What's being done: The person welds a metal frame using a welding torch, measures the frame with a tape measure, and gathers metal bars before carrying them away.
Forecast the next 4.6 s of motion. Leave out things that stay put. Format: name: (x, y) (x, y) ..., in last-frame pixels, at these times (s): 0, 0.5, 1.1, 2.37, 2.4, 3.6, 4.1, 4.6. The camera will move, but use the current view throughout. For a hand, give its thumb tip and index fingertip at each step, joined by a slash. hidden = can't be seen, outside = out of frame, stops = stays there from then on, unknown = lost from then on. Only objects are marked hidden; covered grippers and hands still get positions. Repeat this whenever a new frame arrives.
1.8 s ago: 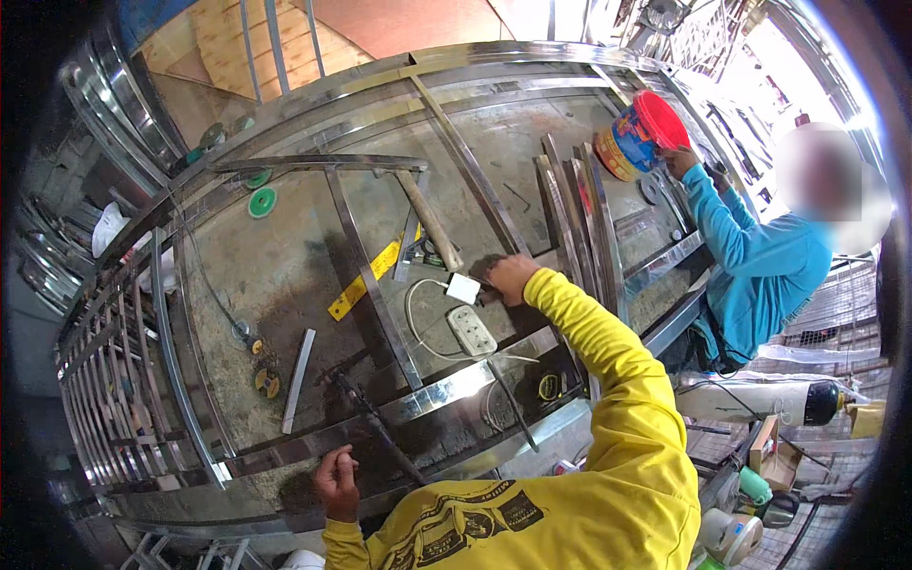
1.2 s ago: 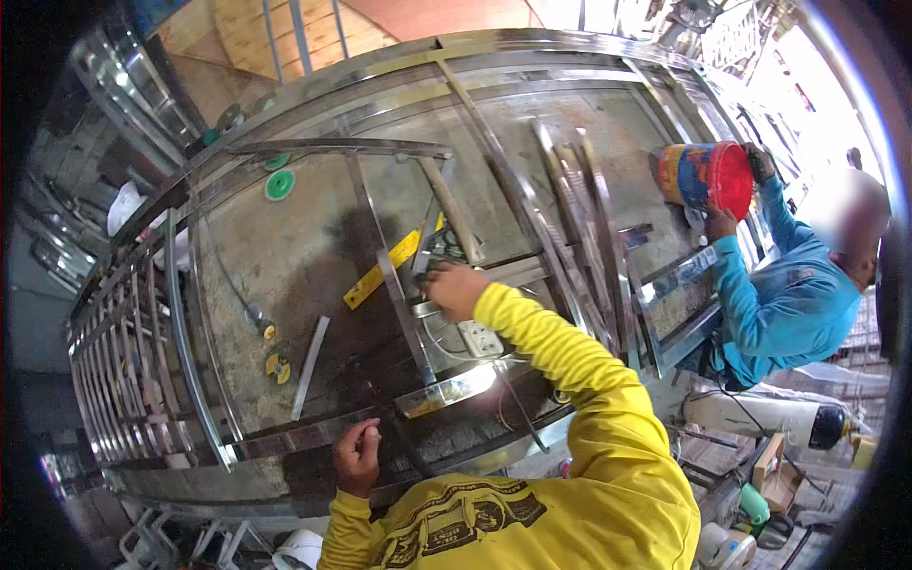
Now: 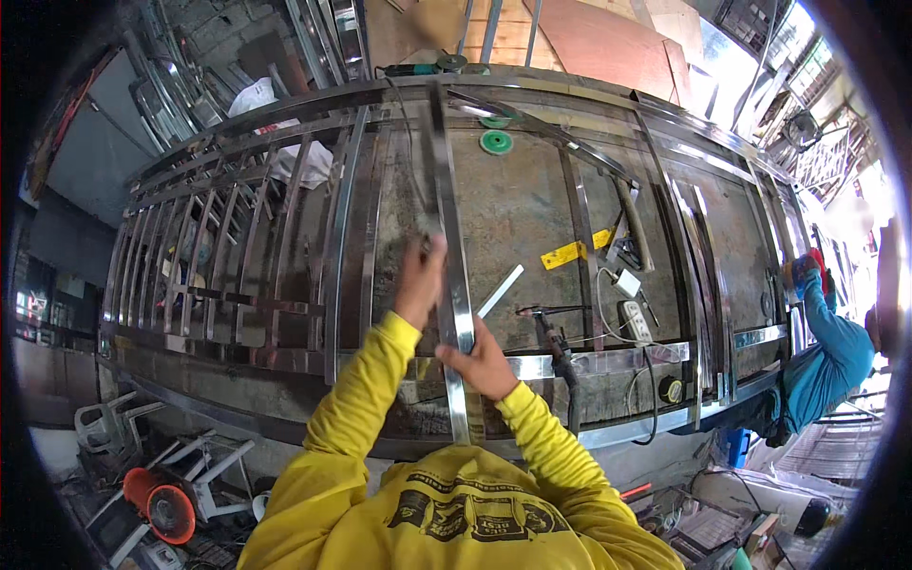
short steel bar: (447, 256) (421, 252) (432, 256) (430, 273) (427, 269) (611, 223) (597, 245) (712, 250)
short steel bar: (456, 259) (461, 250) (480, 250) (491, 271) (488, 268) (627, 231) (618, 251) (716, 250)
left hand: (435, 243)/(434, 243) (418, 243)/(414, 233) (430, 236)/(427, 227) (430, 236)/(426, 225) (428, 236)/(424, 226) (623, 301)/(615, 269) (587, 311)/(585, 306) (568, 312)/(569, 316)
right hand: (439, 351)/(449, 320) (465, 274)/(460, 292) (477, 261)/(475, 275) (473, 271)/(491, 257) (472, 272)/(489, 258) (604, 358)/(637, 314) (614, 369)/(636, 325) (719, 323)/(736, 286)

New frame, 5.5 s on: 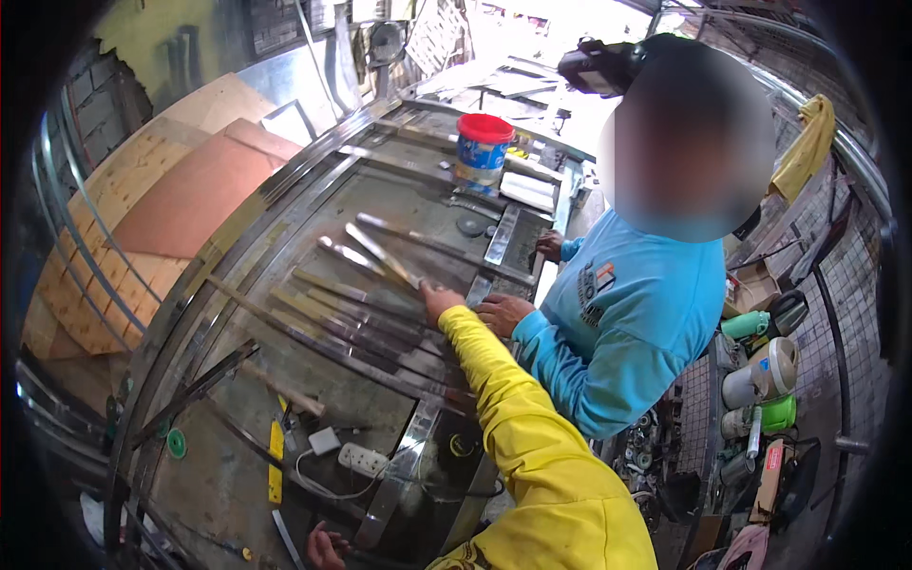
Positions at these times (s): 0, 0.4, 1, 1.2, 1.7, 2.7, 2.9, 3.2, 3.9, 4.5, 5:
short steel bar: (399, 269) (406, 271) (408, 252) stops
left hand: (318, 531)/(335, 532) (313, 555)/(316, 544) outside outside outside outside outside outside outside outside outside
right hand: (433, 308)/(424, 279) (422, 322)/(420, 297) (431, 568)/(424, 562) (418, 561)/(415, 556) (410, 558)/(407, 552) (395, 534)/(389, 528) (395, 535)/(391, 529) (399, 534)/(397, 528) (408, 559)/(410, 554) outside/(456, 565) (439, 504)/(436, 498)

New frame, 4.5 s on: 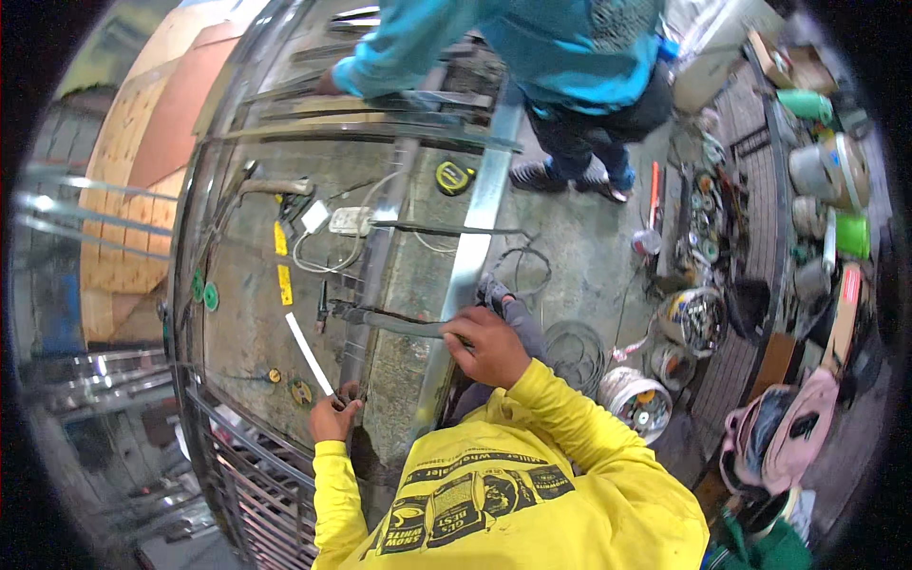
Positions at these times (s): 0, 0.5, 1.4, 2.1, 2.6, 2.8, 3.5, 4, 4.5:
steel square tube: (329, 116) (329, 116) (333, 123) (283, 180) (261, 359) (257, 355) (273, 361) (272, 354) (246, 362)
left hand: (359, 406)/(340, 410) (371, 411)/(361, 422) (379, 419)/(384, 433) (349, 395)/(356, 400) (292, 352)/(292, 349) (284, 349)/(286, 346) (288, 349)/(289, 345) (290, 345)/(293, 343) (278, 360)/(280, 353)
right hand: (448, 341)/(448, 333) (407, 238)/(403, 232) (412, 98)/(435, 78) (417, 199)/(429, 194) (307, 384)/(314, 374) (305, 379)/(310, 369) (312, 379)/(311, 363) (315, 373)/(314, 359) (310, 384)/(311, 363)

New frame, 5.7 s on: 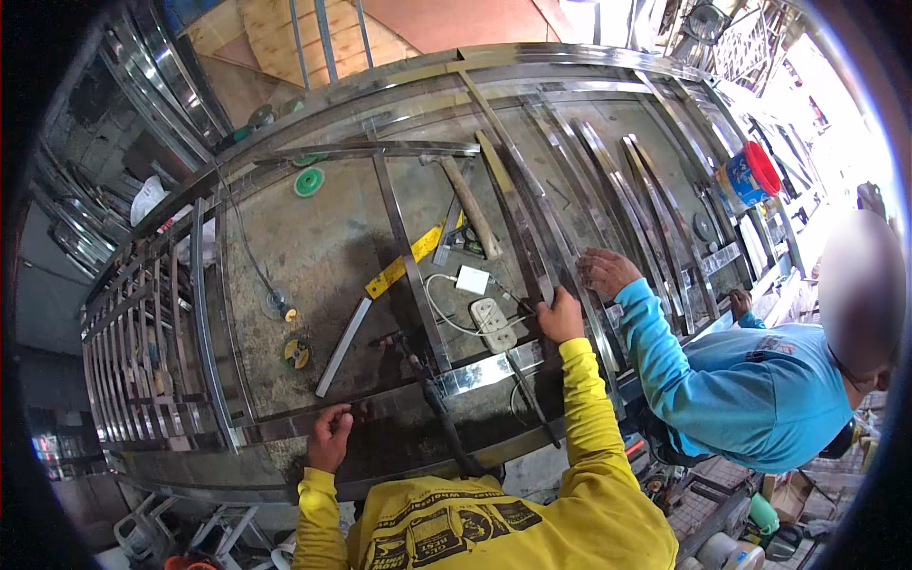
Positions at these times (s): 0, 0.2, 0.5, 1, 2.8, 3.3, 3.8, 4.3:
yellow and black tape measure: hidden hidden hidden (536, 369) (428, 486) (410, 504) (375, 442) (366, 452)
left hand: (349, 417)/(348, 409) (356, 417)/(354, 410) (358, 416)/(355, 407) (336, 424)/(334, 415) (394, 487)/(385, 477) (291, 191)/(292, 194) (282, 154)/(282, 161) (281, 154)/(282, 157)
right hand: (542, 302)/(553, 293) (540, 295)/(552, 289) (538, 303)/(556, 288) (524, 370)/(532, 359) (422, 498)/(435, 477) (429, 502)/(441, 515) (389, 462)/(400, 487) (377, 467)/(389, 496)

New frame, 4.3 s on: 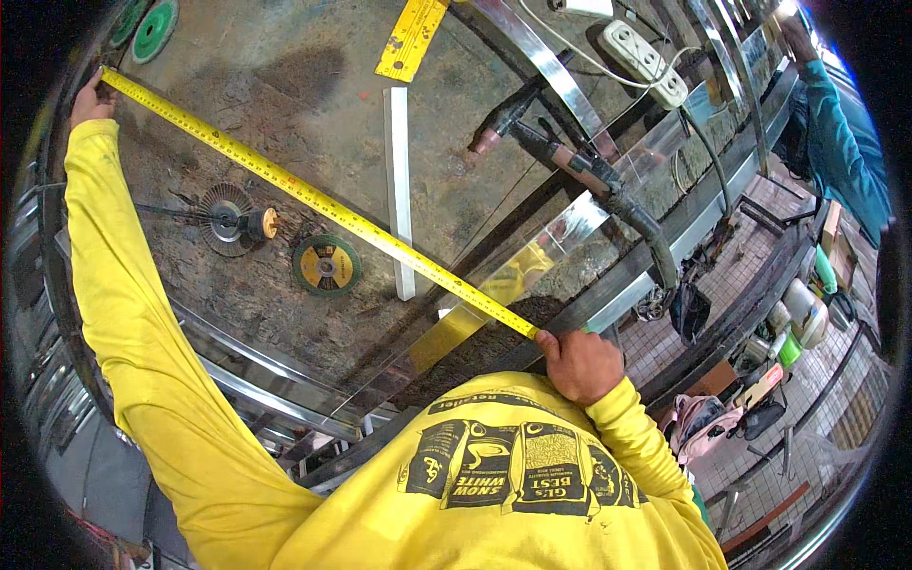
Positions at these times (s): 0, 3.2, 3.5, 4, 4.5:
yellow and black tape measure: (561, 353) (541, 449) (565, 410) (311, 274) (301, 292)
long bluish metal bar: (271, 399) (271, 399) (271, 399) (271, 399) (199, 365)
left hand: (103, 68)/(108, 68) (125, 161)/(135, 150) (483, 381)/(476, 375) (431, 452)/(432, 442) (217, 318)/(209, 326)
right hand: (542, 336)/(571, 360) (545, 359)/(560, 348) (562, 382)/(548, 348) (338, 228)/(298, 202) (469, 363)/(467, 352)

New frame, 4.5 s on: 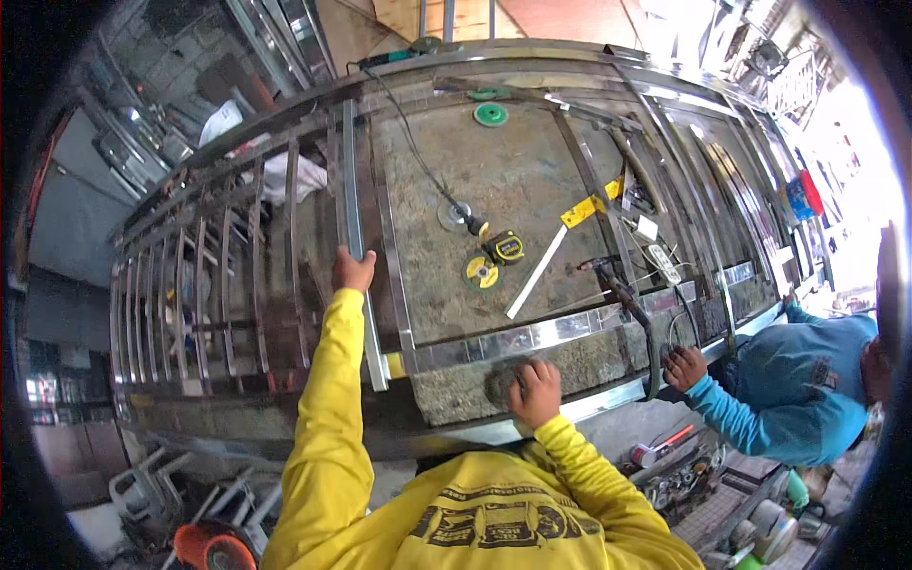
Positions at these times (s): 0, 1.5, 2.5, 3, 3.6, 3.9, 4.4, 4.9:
long bluish metal bar: (353, 242) (359, 217) (355, 210) (365, 210) (371, 218) (352, 212) (359, 221) (362, 226)
left hand: (372, 250)/(354, 250) (366, 227)/(360, 236) (384, 228)/(379, 242) (391, 230)/(391, 244) (399, 227)/(396, 241) (379, 223)/(374, 235) (375, 225)/(372, 234) (371, 223)/(366, 232)
right hand: (514, 385)/(520, 373) (494, 364)/(501, 357) (413, 207)/(421, 203) (391, 241)/(416, 226) (399, 242)/(422, 228) (418, 310)/(433, 299) (442, 392)/(450, 385) (454, 415)/(457, 406)

